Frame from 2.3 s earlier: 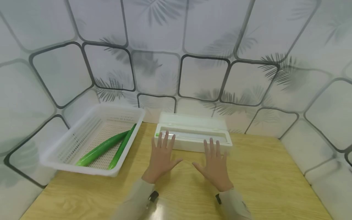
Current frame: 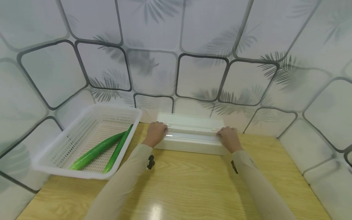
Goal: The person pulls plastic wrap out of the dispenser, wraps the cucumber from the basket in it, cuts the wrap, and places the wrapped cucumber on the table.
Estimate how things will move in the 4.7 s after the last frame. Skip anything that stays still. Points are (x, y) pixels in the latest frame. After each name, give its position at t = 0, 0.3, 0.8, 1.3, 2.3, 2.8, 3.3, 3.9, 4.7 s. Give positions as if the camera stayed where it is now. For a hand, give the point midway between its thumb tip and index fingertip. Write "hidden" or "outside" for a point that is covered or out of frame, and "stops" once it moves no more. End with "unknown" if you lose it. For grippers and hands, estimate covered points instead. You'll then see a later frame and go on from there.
clear plastic wrap sheet: (193, 134) (192, 133) (193, 132) (194, 130) (195, 127) (196, 127) (197, 127) (199, 126) (201, 126)
left hand: (167, 130) (167, 128) (167, 125) (166, 123) (166, 120) (165, 119) (164, 119) (164, 119) (163, 122)
right hand: (217, 135) (218, 133) (220, 131) (222, 128) (229, 123) (233, 121) (237, 119) (242, 118) (250, 119)

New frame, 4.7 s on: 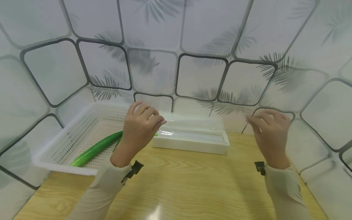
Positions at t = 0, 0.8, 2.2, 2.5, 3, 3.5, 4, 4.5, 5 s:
clear plastic wrap sheet: (200, 125) (191, 170) (192, 172) stops
thick green cucumber: (97, 148) (97, 148) (97, 148) (97, 148) (97, 148) (100, 145) (101, 140) (112, 114) (162, 140)
left hand: (162, 120) (153, 198) (161, 188) (153, 177) (110, 133) (105, 142) (106, 137) (118, 116) (169, 139)
right hand: (248, 118) (230, 201) (219, 190) (221, 145) (224, 132) (224, 132) (224, 132) (226, 130) (215, 131)

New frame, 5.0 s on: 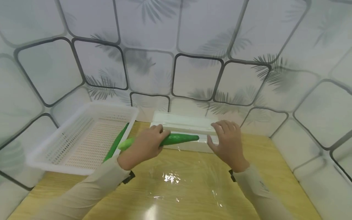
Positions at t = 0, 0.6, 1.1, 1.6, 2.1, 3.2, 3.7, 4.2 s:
thick green cucumber: (158, 140) (176, 151) (186, 153) (187, 177) (185, 185) stops
left hand: (165, 139) (184, 147) (174, 151) (174, 176) (171, 184) (150, 199) (152, 195) (148, 193)
right hand: (210, 131) (196, 150) (205, 155) (202, 178) (199, 187) (216, 207) (215, 205) (216, 203)

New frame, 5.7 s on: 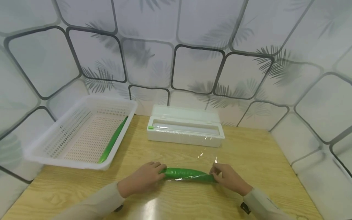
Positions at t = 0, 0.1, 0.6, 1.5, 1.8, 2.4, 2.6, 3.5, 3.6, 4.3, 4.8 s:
thick green cucumber: (184, 174) (184, 174) (184, 171) (186, 169) (186, 169) (186, 168) (187, 168) (186, 167) stops
left hand: (161, 178) (160, 176) (159, 168) (160, 158) (164, 163) (168, 167) (168, 167) (182, 166) (183, 166) (177, 167) (175, 163)
right hand: (211, 174) (212, 174) (212, 170) (210, 166) (210, 165) (216, 165) (217, 160) (195, 168) (195, 168) (202, 170) (202, 167)

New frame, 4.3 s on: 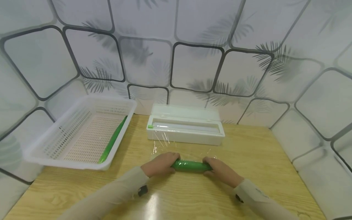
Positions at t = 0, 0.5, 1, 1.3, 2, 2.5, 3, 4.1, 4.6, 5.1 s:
clear plastic wrap sheet: (186, 155) (187, 154) (187, 153) (187, 153) (187, 154) (187, 153) (186, 152) (186, 150) (186, 149) (186, 146)
thick green cucumber: (187, 166) (187, 164) (187, 161) (187, 161) (187, 161) (187, 161) (187, 159) (185, 156) (187, 153) (186, 148)
left hand: (177, 166) (176, 162) (175, 161) (174, 160) (174, 159) (175, 159) (173, 157) (162, 154) (161, 149) (161, 145)
right hand: (203, 168) (203, 166) (212, 161) (214, 162) (216, 158) (210, 157) (209, 159) (210, 157) (211, 157) (213, 152)

